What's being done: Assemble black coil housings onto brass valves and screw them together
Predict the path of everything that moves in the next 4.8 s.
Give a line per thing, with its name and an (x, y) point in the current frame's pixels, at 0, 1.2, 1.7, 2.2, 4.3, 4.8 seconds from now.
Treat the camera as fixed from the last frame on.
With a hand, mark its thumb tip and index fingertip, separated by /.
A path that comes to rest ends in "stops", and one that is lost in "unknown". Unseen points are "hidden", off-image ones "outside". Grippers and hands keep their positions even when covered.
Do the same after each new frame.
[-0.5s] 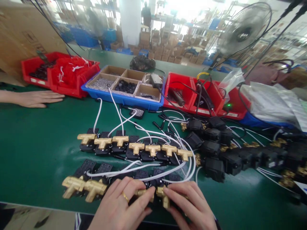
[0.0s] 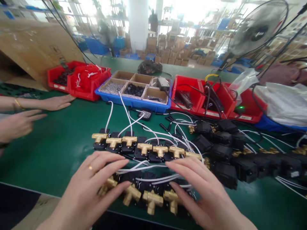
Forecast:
black electric screwdriver: (215, 100) (215, 100) (215, 100) (215, 100) (215, 100) (222, 84)
left hand: (124, 183)/(127, 167) (127, 200)/(135, 184) (126, 196)/(132, 180) (99, 134)/(98, 125) unknown
right hand: (173, 180)/(164, 166) (151, 201)/(154, 186) (174, 199)/(166, 193) (195, 146)/(190, 135) (217, 81)/(222, 81) (221, 88)/(227, 88)

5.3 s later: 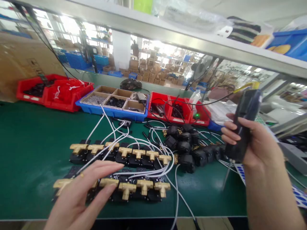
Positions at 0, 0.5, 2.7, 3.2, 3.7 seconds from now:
black electric screwdriver: (195, 124) (248, 217) outside outside hidden
left hand: (106, 185)/(117, 168) outside outside (23, 223)/(43, 202) (161, 193)/(161, 192)

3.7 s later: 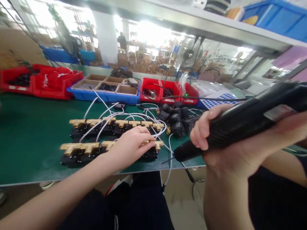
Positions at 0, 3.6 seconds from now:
left hand: (155, 142)/(156, 144) (158, 145)/(157, 151)

